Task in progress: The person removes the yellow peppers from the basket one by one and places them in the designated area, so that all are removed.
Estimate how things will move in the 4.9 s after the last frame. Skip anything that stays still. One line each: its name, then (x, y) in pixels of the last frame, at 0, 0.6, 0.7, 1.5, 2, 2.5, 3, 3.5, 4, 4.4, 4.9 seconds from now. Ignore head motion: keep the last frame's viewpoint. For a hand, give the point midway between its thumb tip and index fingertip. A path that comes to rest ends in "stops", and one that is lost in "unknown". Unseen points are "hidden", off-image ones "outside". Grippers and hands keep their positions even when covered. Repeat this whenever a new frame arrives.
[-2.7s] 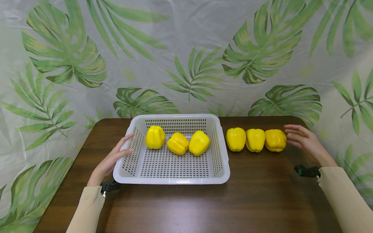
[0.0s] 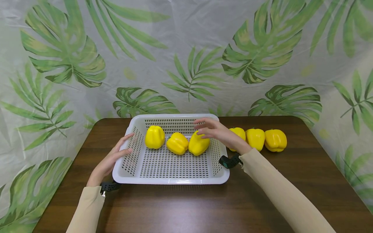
yellow bell pepper: (177, 144) (177, 144) (177, 144) (176, 145) (173, 148) (173, 148) (173, 146) (176, 143) (181, 139) (187, 136) (199, 133)
right hand: (198, 127) (186, 132) (185, 132) (177, 140) (175, 143) (174, 144) (174, 141) (177, 137) (183, 133) (190, 130) (202, 126)

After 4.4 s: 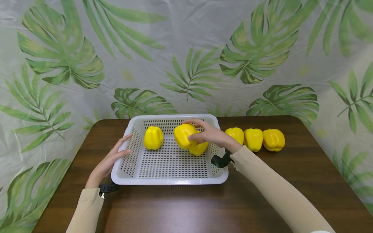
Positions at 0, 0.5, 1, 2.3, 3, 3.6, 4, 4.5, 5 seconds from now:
yellow bell pepper: (186, 137) (198, 133) (210, 132) (241, 143) (242, 156) (241, 160) stops
right hand: (188, 130) (200, 127) (213, 125) (246, 136) (247, 149) (244, 154) (243, 154) (245, 149) (244, 140)

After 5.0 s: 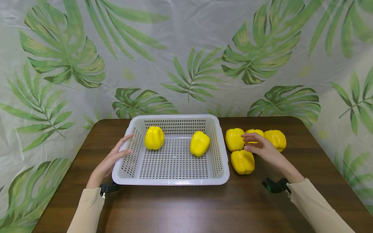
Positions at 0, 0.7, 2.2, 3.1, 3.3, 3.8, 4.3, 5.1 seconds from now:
yellow bell pepper: (200, 144) (200, 144) (195, 144) (196, 142) (196, 142) (194, 141) (192, 140) (191, 138)
right hand: (245, 140) (226, 132) (195, 135) (195, 137) (195, 137) (195, 137) (194, 136) (194, 133)

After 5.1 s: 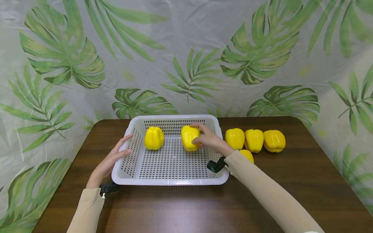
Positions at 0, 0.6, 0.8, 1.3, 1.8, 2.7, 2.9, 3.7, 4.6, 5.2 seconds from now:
yellow bell pepper: (191, 138) (195, 135) (197, 134) (204, 132) (214, 133) (234, 137) (240, 139) (259, 148) (267, 163) (265, 164)
right hand: (193, 133) (199, 129) (201, 128) (208, 127) (219, 128) (240, 131) (245, 133) (265, 141) (271, 155) (269, 156)

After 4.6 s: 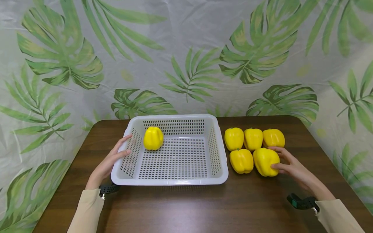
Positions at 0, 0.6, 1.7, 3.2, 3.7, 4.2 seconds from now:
right hand: (271, 154) (268, 155) (268, 147) (209, 129) (187, 132) (171, 135)

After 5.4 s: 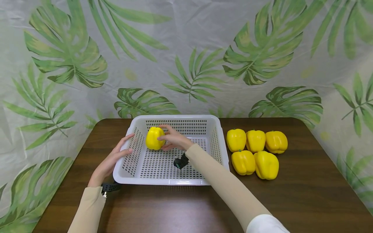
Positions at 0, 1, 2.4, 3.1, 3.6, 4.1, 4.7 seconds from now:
yellow bell pepper: (156, 138) (157, 144) (169, 141) (176, 139) (186, 139) (193, 140) (203, 140)
right hand: (161, 132) (161, 140) (172, 137) (181, 134) (190, 133) (198, 134) (209, 134)

